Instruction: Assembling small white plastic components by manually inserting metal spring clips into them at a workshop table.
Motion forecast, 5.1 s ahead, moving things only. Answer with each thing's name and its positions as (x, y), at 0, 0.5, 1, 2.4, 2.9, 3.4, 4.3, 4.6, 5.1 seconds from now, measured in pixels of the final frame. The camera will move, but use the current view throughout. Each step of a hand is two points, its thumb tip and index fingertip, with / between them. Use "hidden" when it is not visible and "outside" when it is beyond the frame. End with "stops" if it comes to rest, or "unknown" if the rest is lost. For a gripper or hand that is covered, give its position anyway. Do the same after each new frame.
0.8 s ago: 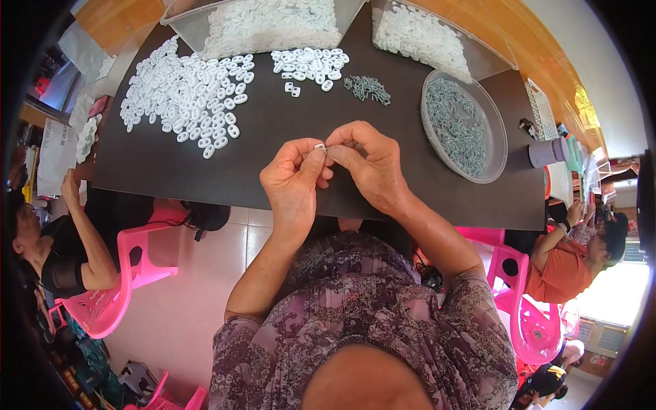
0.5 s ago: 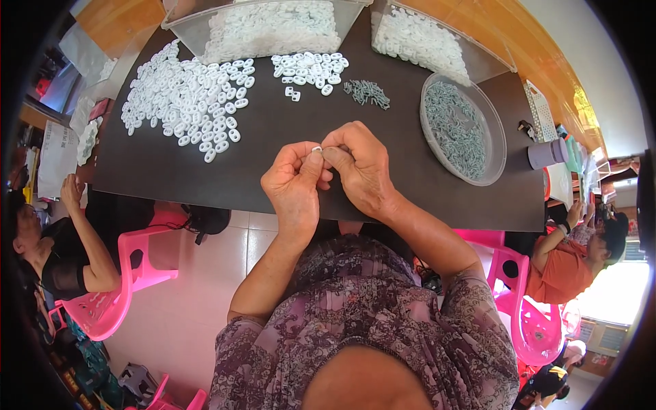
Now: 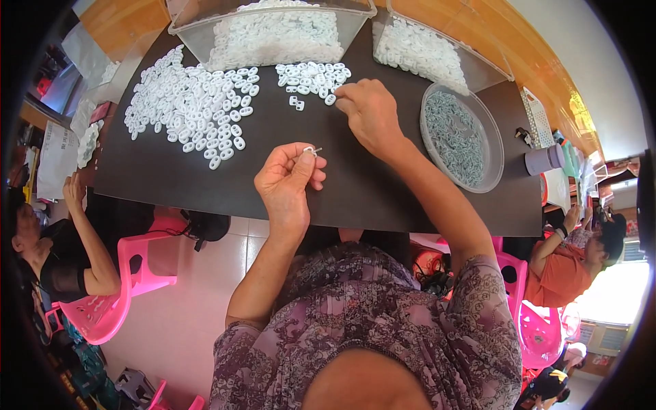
white oval plastic piece: (309, 151) (308, 151) (307, 152) hidden (320, 159) (319, 160) (319, 161) (321, 161) (329, 162)
white oval plastic piece: (330, 99) (325, 109) (325, 127) (328, 148) (330, 149) (326, 155) (325, 156) (327, 156) (331, 157)
right hand: (344, 103)/(341, 97) (332, 111)/(335, 103) (328, 133)/(327, 121) (336, 149)/(330, 138) (337, 152)/(331, 140) (337, 155)/(331, 147) (336, 157)/(329, 153) (333, 167)/(328, 152) (339, 166)/(335, 149)

